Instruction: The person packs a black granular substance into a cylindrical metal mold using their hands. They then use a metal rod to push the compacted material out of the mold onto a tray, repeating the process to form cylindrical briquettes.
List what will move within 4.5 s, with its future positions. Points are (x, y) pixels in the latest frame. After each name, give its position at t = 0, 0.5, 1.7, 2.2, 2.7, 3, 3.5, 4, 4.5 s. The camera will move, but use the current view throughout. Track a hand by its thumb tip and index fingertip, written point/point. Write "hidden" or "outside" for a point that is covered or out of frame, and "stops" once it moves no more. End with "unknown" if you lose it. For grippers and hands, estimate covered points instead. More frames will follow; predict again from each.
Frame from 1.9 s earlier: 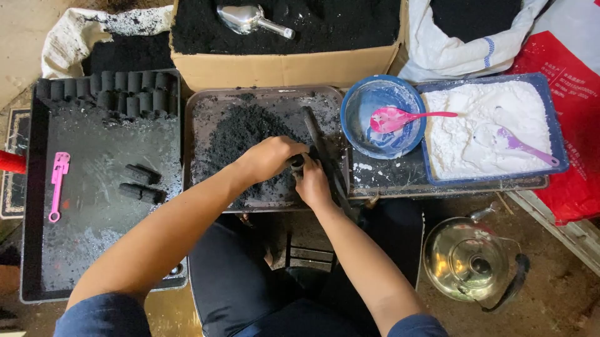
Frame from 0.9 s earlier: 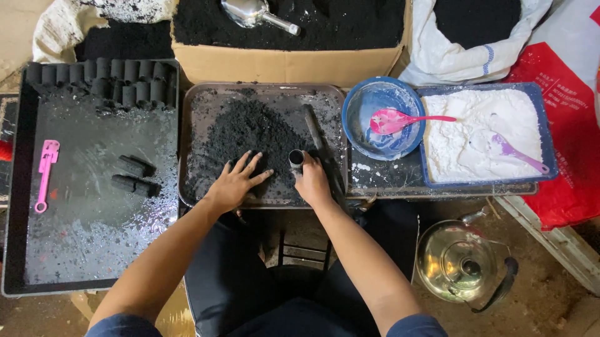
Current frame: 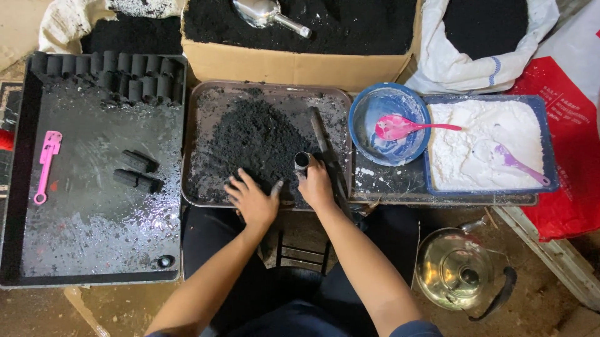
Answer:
left hand: (281, 189)/(240, 172) (283, 184)/(278, 169) (295, 151)/(305, 147) (292, 152)/(302, 151) (298, 157)/(305, 157) (292, 157)/(298, 154) (295, 155)/(306, 155) (295, 153)/(300, 157) (298, 156)/(302, 161)

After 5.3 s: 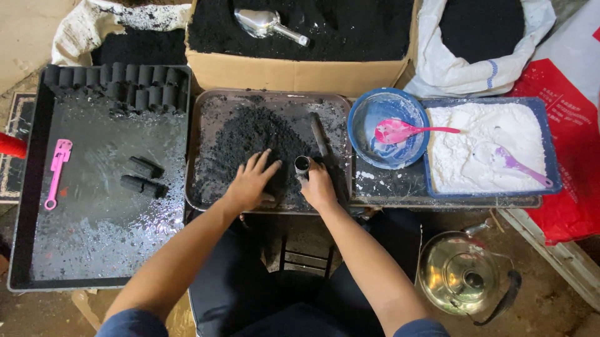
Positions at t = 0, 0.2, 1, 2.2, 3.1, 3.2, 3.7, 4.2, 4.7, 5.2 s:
left hand: (270, 199)/(278, 165) (283, 191)/(287, 162) (266, 167)/(270, 164) (296, 153)/(308, 152) (296, 160)/(303, 162) (294, 157)/(305, 157) (296, 156)/(306, 155) (303, 162)/(315, 159) (301, 163)/(316, 154) (276, 194)/(294, 161)

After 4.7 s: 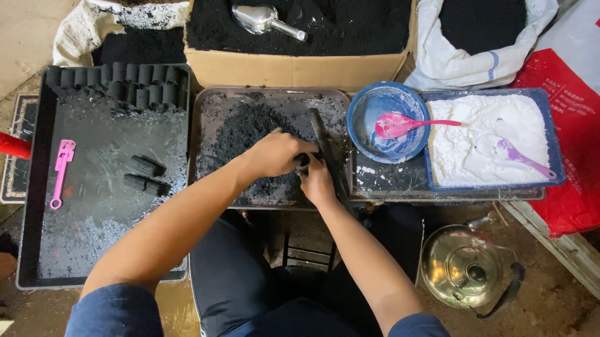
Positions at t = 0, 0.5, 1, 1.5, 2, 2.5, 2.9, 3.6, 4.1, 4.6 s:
left hand: (300, 159)/(315, 149) (277, 190)/(294, 157) (285, 181)/(291, 169) (255, 196)/(271, 175) (259, 177)/(267, 169) (269, 155)/(273, 149) (286, 150)/(300, 143) (296, 153)/(309, 154) (295, 156)/(299, 159) (297, 161)/(296, 161)

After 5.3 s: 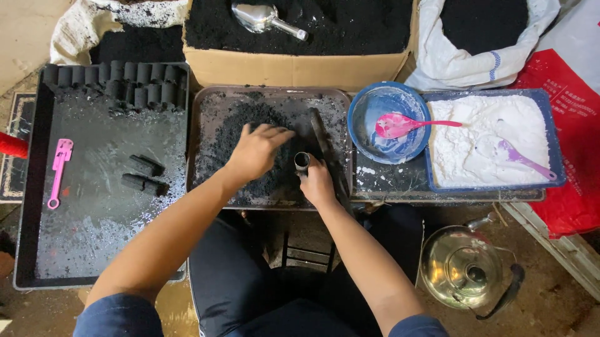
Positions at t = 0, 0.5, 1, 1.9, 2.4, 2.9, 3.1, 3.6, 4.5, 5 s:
left hand: (275, 145)/(292, 136) (272, 191)/(277, 178) (267, 175)/(272, 170) (296, 156)/(303, 159) (297, 155)/(304, 158) (298, 152)/(307, 159) (296, 155)/(305, 160) (296, 155)/(306, 155) (273, 153)/(282, 137) (266, 199)/(253, 171)

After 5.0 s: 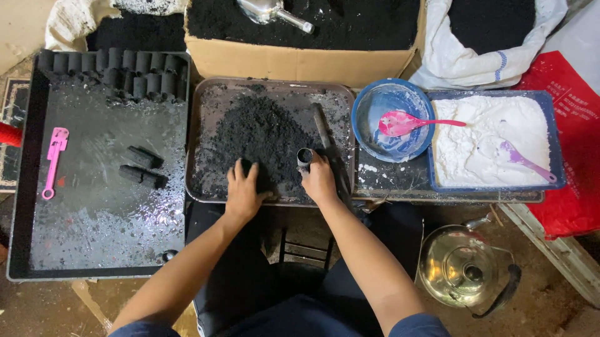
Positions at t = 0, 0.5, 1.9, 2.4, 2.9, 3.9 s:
left hand: (267, 194)/(254, 166) (270, 183)/(272, 167) (298, 152)/(306, 152) (296, 150)/(312, 149) (301, 153)/(314, 149) (286, 175)/(299, 145)

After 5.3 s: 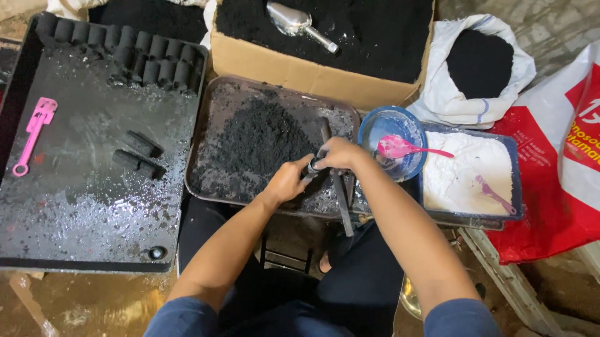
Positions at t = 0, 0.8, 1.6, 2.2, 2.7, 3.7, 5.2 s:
left hand: (308, 176)/(312, 156) (311, 180)/(314, 157) (310, 181)/(314, 158) (310, 180)/(312, 159) (310, 183)/(312, 159) (271, 172)/(261, 144) (289, 184)/(291, 165)
right hand: (314, 165)/(320, 155) (313, 164)/(319, 151) (321, 164)/(323, 159) (315, 161)/(319, 162) (318, 162)/(320, 167) (307, 176)/(313, 160) (307, 175)/(314, 161)

